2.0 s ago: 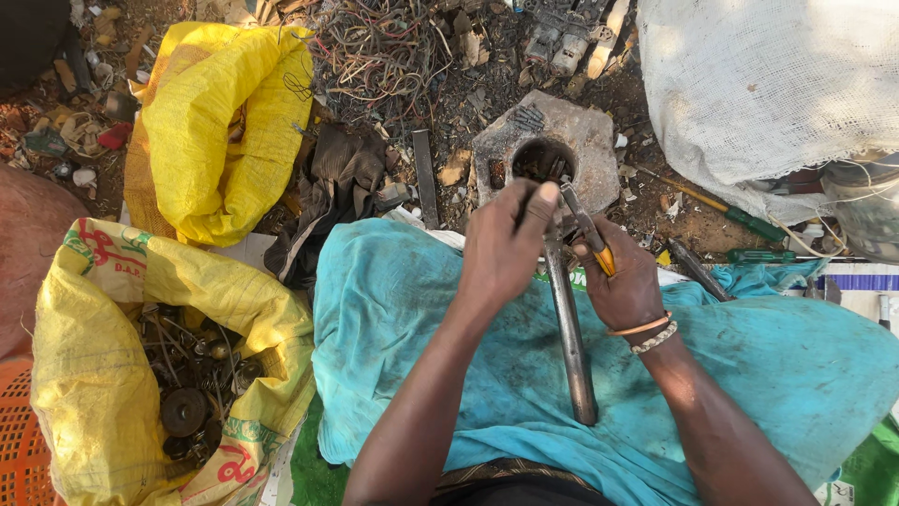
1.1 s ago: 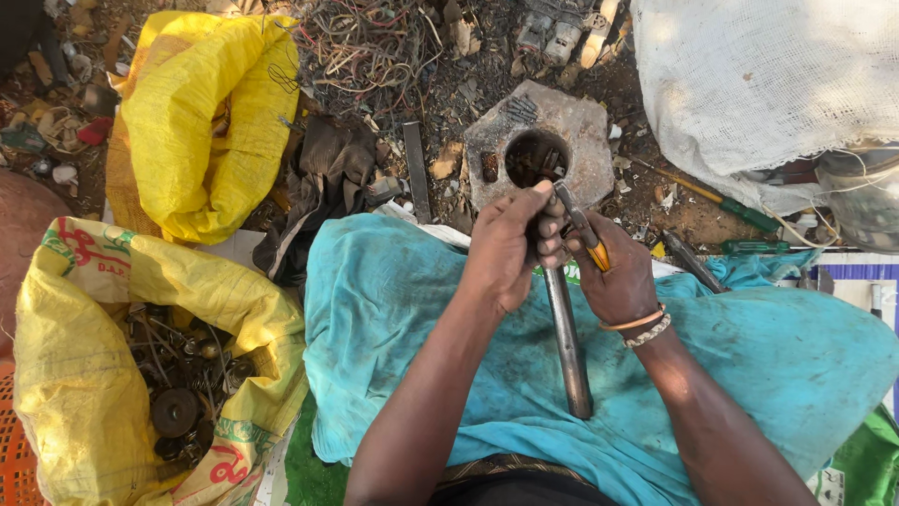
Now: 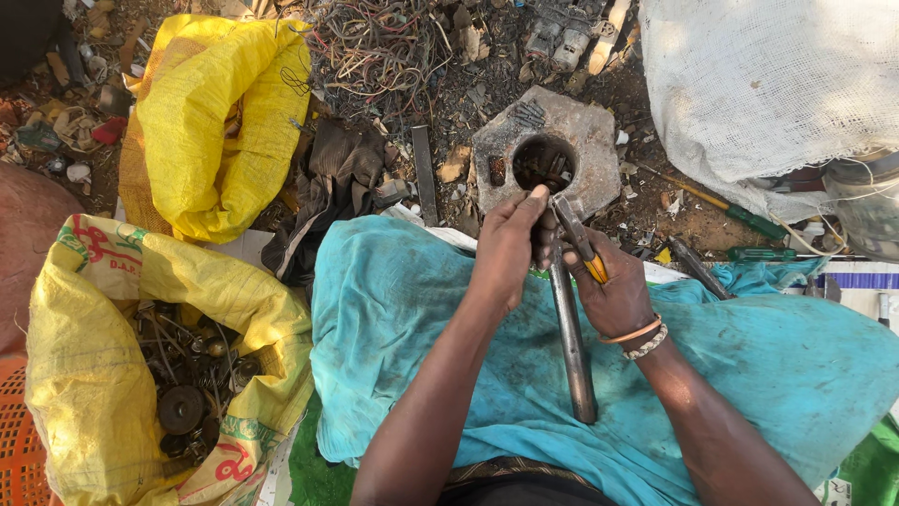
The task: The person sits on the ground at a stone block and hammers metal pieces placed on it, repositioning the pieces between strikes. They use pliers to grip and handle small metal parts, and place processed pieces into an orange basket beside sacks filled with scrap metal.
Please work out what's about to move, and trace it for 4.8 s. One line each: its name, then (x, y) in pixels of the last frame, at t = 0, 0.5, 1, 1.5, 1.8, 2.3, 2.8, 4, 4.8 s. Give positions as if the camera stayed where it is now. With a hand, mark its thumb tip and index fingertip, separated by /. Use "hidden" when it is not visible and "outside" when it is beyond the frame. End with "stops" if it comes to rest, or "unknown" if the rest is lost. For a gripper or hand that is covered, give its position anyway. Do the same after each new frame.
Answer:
yellow-handled pliers: (580, 240) (586, 236) (613, 228) (670, 214) (674, 191) (669, 197) (673, 194) stops
left hand: (543, 186)/(551, 211) (547, 190)/(553, 222) (481, 182)/(485, 192) (526, 168)/(518, 164) (550, 188)/(556, 183) (547, 177)/(547, 183) (541, 184)/(538, 188) (538, 191)/(535, 183) (539, 190)/(537, 195)
right hand: (564, 254)/(571, 228) (572, 246)/(586, 218) (589, 238)/(591, 226) (643, 216)/(640, 213) (648, 199)/(643, 197) (644, 204)/(639, 199) (646, 202)/(641, 195) stops

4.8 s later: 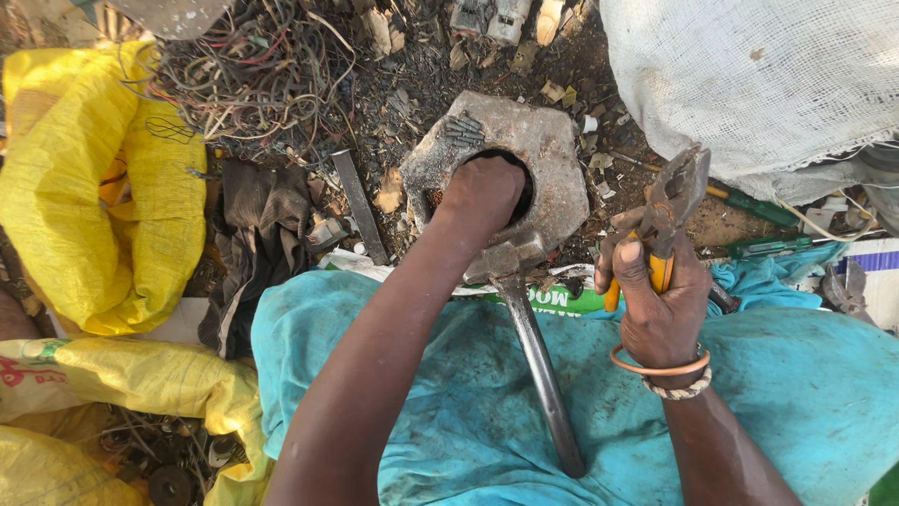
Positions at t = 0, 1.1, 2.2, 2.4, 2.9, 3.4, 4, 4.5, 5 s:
yellow-handled pliers: (660, 228) (674, 211) (674, 223) (674, 219) (672, 216) (659, 194) (662, 191) (665, 188) (583, 281)
left hand: (503, 187)/(502, 191) (189, 482)/(167, 462) (511, 196)/(513, 199) (514, 193)/(512, 200) (512, 199)/(512, 199) (529, 310)/(515, 283) (440, 420)/(446, 397) outside (542, 356)/(497, 289)
right hand: (626, 243)/(621, 224) (637, 220)/(636, 210) (637, 235)/(633, 220) (636, 233)/(632, 219) (635, 230)/(631, 216) (627, 197)/(629, 199) unknown

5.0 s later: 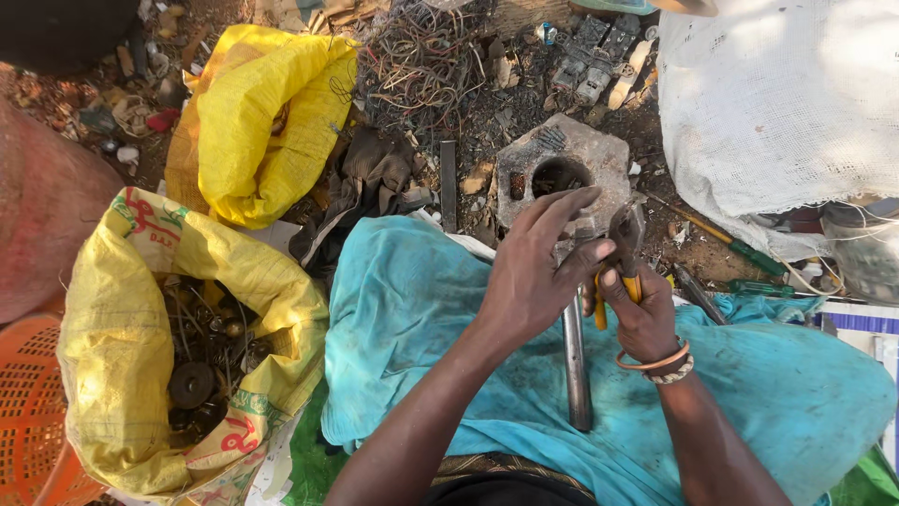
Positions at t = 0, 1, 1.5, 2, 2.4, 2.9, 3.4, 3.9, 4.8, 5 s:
yellow-handled pliers: (622, 263) (609, 284) (677, 263) (672, 249) (662, 246) (649, 254) (614, 250) stops
steel hammer: (573, 323) (573, 323) (573, 323) (573, 323) (573, 323) (573, 323) (573, 323) (573, 323) (583, 309) (576, 278)
small metal pin piece: hidden hidden hidden hidden hidden (564, 180) (574, 227) (556, 225) (532, 223) (532, 224)
left hand: (609, 247)/(591, 189) (418, 241)/(418, 217) (277, 279)/(271, 289) (543, 149)/(541, 138) (547, 146)/(546, 129) (565, 183)/(571, 167) (570, 233)/(580, 219) (570, 244)/(579, 229) (525, 226)/(528, 214) (524, 226)/(533, 214)
right hand: (605, 273)/(591, 277) (604, 270)/(576, 265) (675, 245)/(668, 249) (659, 242)/(656, 246) (647, 241)/(645, 244) (638, 249)/(642, 251) (646, 238)/(673, 217) (621, 222)/(642, 208) (573, 299)/(579, 289) (567, 295)/(592, 270)

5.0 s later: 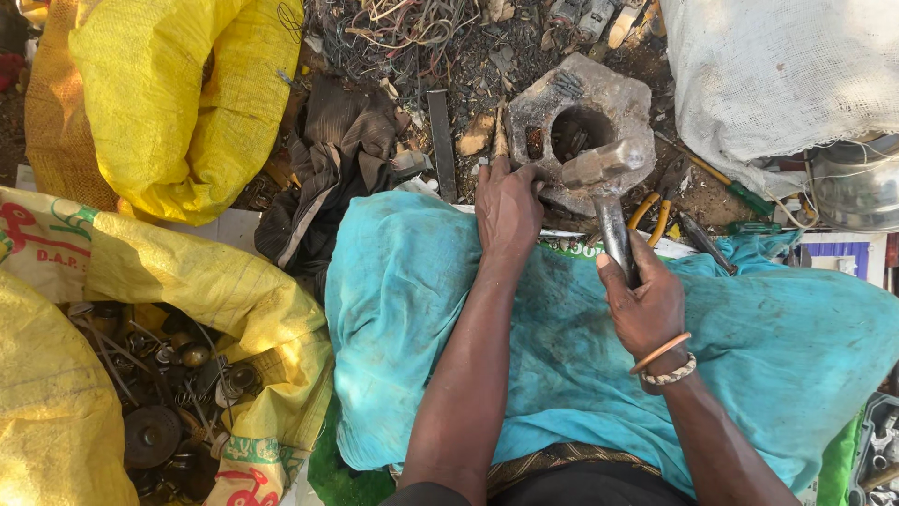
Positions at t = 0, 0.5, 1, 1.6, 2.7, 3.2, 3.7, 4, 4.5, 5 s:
steel hammer: (614, 242) (605, 238) (609, 232) (605, 233) (620, 231) (612, 232) (601, 233) (620, 230) (627, 270) (634, 282)
small metal pin piece: (541, 184) (542, 185) (541, 184) hidden hidden hidden hidden hidden (550, 176) (606, 203)
left hand: (532, 186)/(540, 172) (535, 186)/(537, 169) (532, 187)/(535, 172) (533, 185)/(538, 176) (538, 183)/(532, 164) (539, 185)/(531, 166) (533, 192)/(529, 163) (533, 186)/(529, 165) (544, 184)/(542, 162) (592, 212)/(598, 192)
right hand: (599, 259)/(616, 229) (593, 259)/(622, 224) (594, 256)/(623, 220) (591, 256)/(619, 221) (612, 260)/(641, 222) (604, 262)/(632, 221) (598, 260)/(617, 219) (612, 259)/(641, 218) (625, 261)/(615, 244) (612, 216)/(618, 203)

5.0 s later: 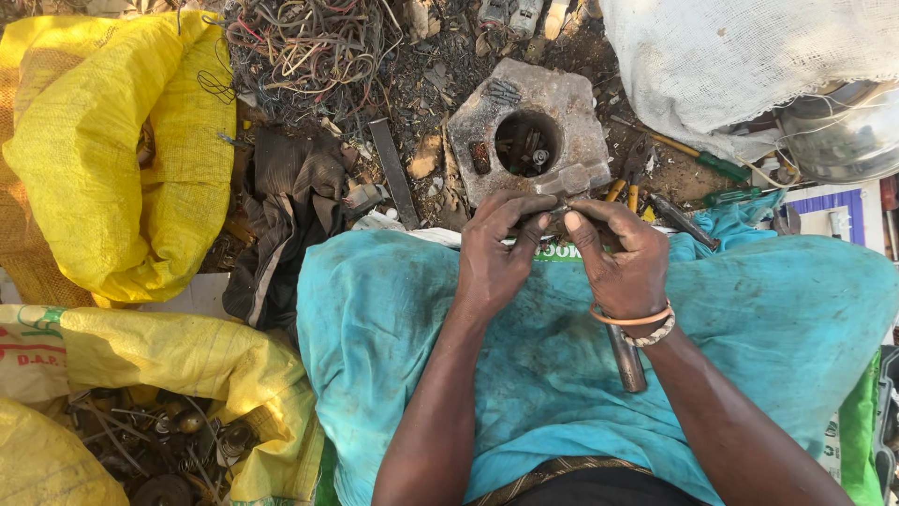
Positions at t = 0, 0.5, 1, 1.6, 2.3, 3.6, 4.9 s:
steel hammer: (604, 281) (601, 283) (602, 267) (599, 260) stops
left hand: (547, 219)/(549, 198) (552, 218)/(557, 200) (561, 226)/(565, 208) (550, 209)/(550, 197) (385, 215)/(369, 196) (354, 156)/(334, 157) (573, 114)/(578, 97)
right hand: (569, 219)/(574, 203) (572, 215)/(576, 203) (577, 225)/(585, 211) (663, 185)/(628, 161) (598, 251)/(596, 253) (646, 115)/(647, 115) (613, 136)/(629, 105)

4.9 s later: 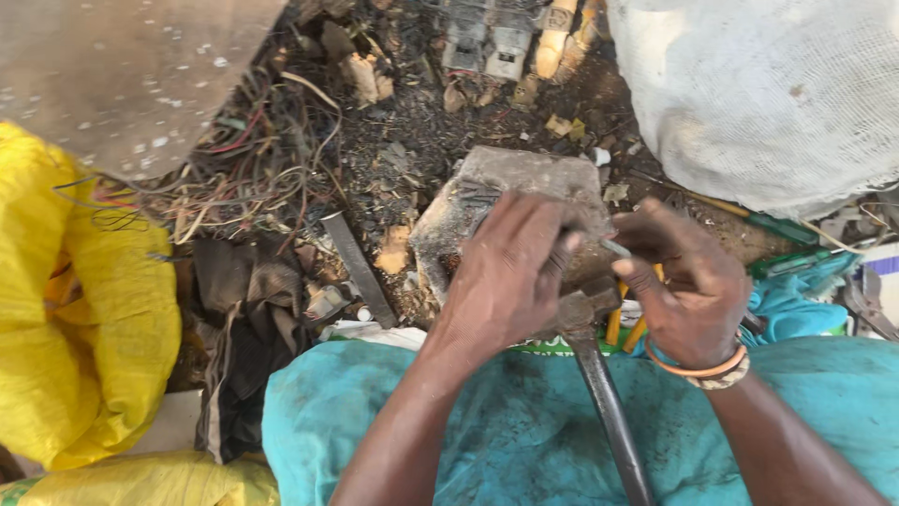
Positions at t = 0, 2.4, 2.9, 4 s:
left hand: (567, 243)/(573, 223) (202, 492)/(186, 491) (449, 200)/(448, 180) (463, 290)/(464, 271)

